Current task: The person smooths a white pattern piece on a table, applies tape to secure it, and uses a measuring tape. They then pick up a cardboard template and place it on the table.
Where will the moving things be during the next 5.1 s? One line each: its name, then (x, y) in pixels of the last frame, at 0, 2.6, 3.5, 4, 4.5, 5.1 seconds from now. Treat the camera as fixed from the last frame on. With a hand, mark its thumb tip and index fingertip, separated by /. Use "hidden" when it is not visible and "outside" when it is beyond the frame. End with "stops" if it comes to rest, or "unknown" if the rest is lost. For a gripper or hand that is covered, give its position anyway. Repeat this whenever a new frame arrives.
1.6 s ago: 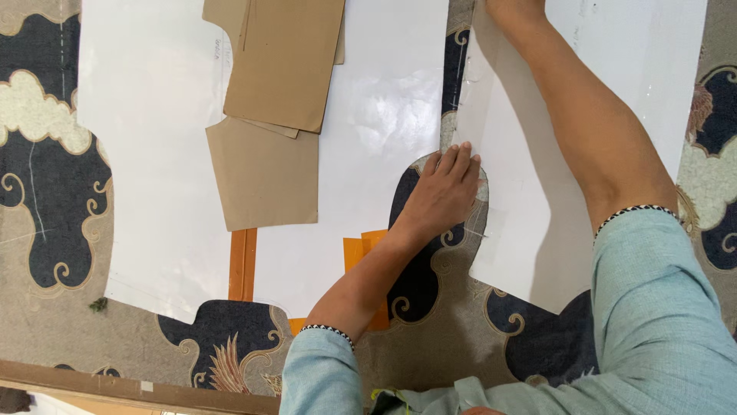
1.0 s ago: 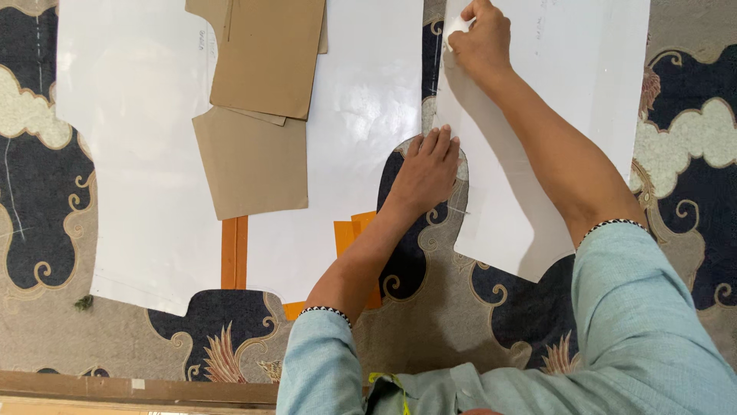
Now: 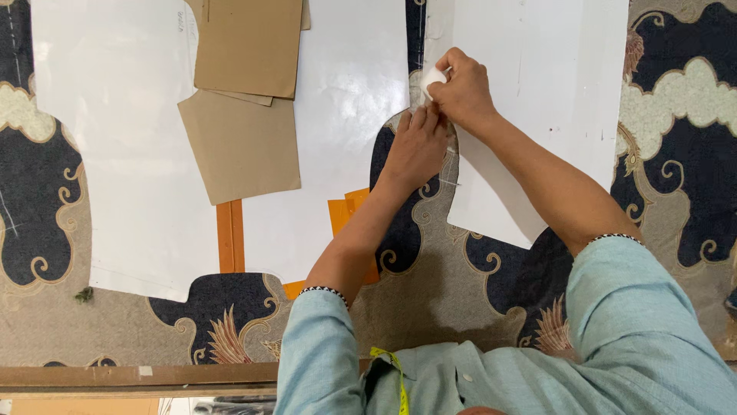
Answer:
white tailor's chalk: (433, 81) (463, 11) outside outside outside outside
right hand: (437, 84)/(442, 73) (463, 16)/(466, 4) outside outside outside outside

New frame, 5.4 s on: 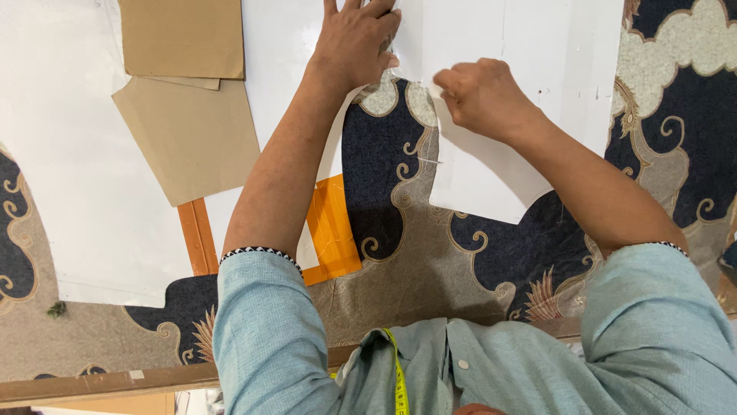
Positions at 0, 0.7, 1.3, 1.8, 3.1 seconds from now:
white tailor's chalk: (435, 85) (389, 57) (437, 126) (416, 289) outside
yellow measuring tape: (400, 378) (400, 378) (400, 378) (400, 378) outside
left hand: (394, 63)/(392, 22) (377, 44)/(388, 5) (360, 48)/outside (348, 78)/(361, 46) (290, 321)/(284, 303)
right hand: (444, 89)/(439, 84) (397, 64)/(396, 54) (442, 132)/(442, 116) (419, 297)/(413, 286) outside

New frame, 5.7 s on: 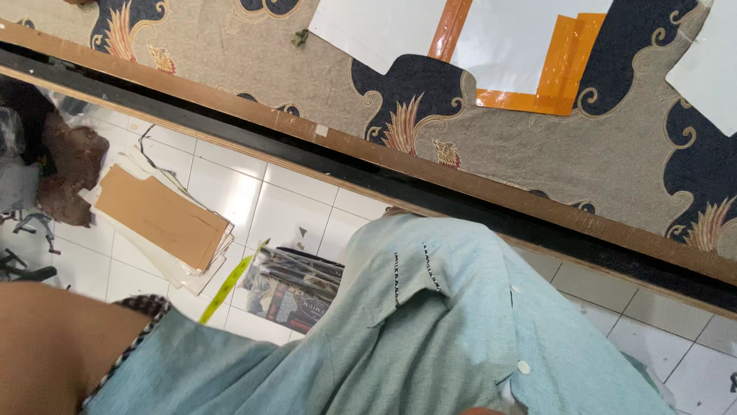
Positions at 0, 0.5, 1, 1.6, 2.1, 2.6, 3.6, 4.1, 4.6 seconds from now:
white tailor's chalk: hidden (718, 332) (719, 283) outside outside outside outside outside outside
yellow measuring tape: (228, 286) (700, 406) outside (523, 347) (479, 353) (541, 336) (665, 370) stops
left hand: outside/(113, 346) (366, 387)/outside (497, 266)/(559, 328) (631, 274)/(627, 301) (736, 402)/outside (614, 240)/(615, 249) (619, 228)/(613, 215) (675, 86)/(686, 70) outside

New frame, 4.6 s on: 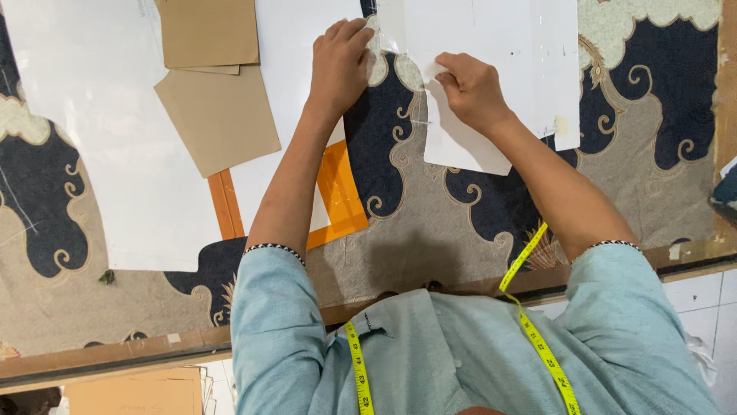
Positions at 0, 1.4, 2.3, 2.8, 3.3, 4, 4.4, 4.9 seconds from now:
white tailor's chalk: (433, 70) (425, 37) (447, 61) (448, 66) (451, 107) (447, 134) (445, 182) (450, 266)
left hand: (369, 52)/(372, 29) (407, 24)/(399, 18) (430, 46)/(425, 40) (440, 54)/(430, 39) (441, 73)/(436, 54) (444, 115)/(440, 74) (447, 122)/(443, 79) (441, 152)/(447, 139)
right hand: (438, 74)/(438, 60) (433, 36)/(428, 30) (447, 64)/(446, 50) (448, 71)/(449, 60) (449, 110)/(452, 98) (446, 140)/(449, 131) (449, 183)/(448, 171) (456, 275)/(454, 264)

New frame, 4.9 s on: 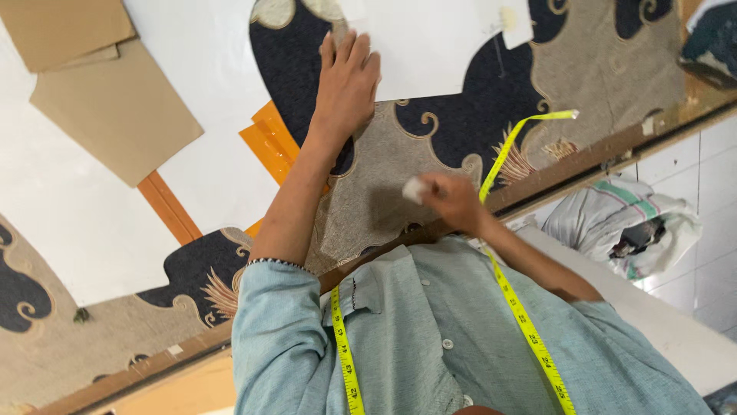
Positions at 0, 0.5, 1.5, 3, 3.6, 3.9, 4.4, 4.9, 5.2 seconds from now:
white tailor's chalk: (415, 190) (458, 219) (392, 95) (455, 98) (443, 96) (459, 94) (519, 92) (500, 138) (508, 139)
left hand: (372, 73)/(374, 56) (353, 110)/(360, 94) (378, 89)/(380, 78) (377, 100)/(383, 87) (445, 121)/(419, 84) (447, 123)/(418, 86) (444, 125)/(417, 88) (446, 117)/(453, 94) (444, 122)/(444, 103)
right hand: (421, 197)/(418, 187) (462, 222)/(462, 219) (405, 96)/(399, 91) (465, 98)/(455, 95) (452, 99)/(442, 95) (468, 99)/(459, 95) (526, 98)/(529, 88) (504, 142)/(510, 137) (513, 142)/(506, 124)

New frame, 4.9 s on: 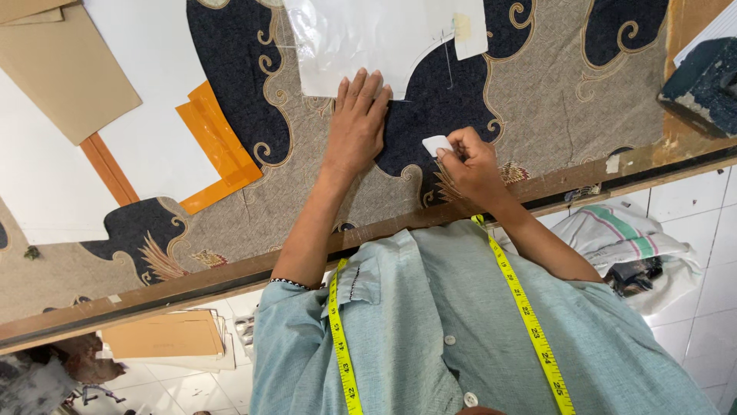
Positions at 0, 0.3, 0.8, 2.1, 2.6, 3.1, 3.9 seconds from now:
white tailor's chalk: (436, 145) (447, 147) (463, 152) (512, 63) (532, 79) (534, 81) (501, 67)
left hand: (379, 113)/(387, 88) (370, 117)/(370, 96) (325, 139)/(321, 122) (423, 85)/(432, 61) (421, 90)/(431, 64) (422, 95)/(433, 69) (421, 97)/(431, 69)
right hand: (440, 150)/(447, 146) (451, 151)/(446, 131) (460, 151)/(460, 135) (506, 72)/(512, 49) (533, 75)/(540, 60) (529, 80)/(539, 63) (512, 72)/(503, 65)

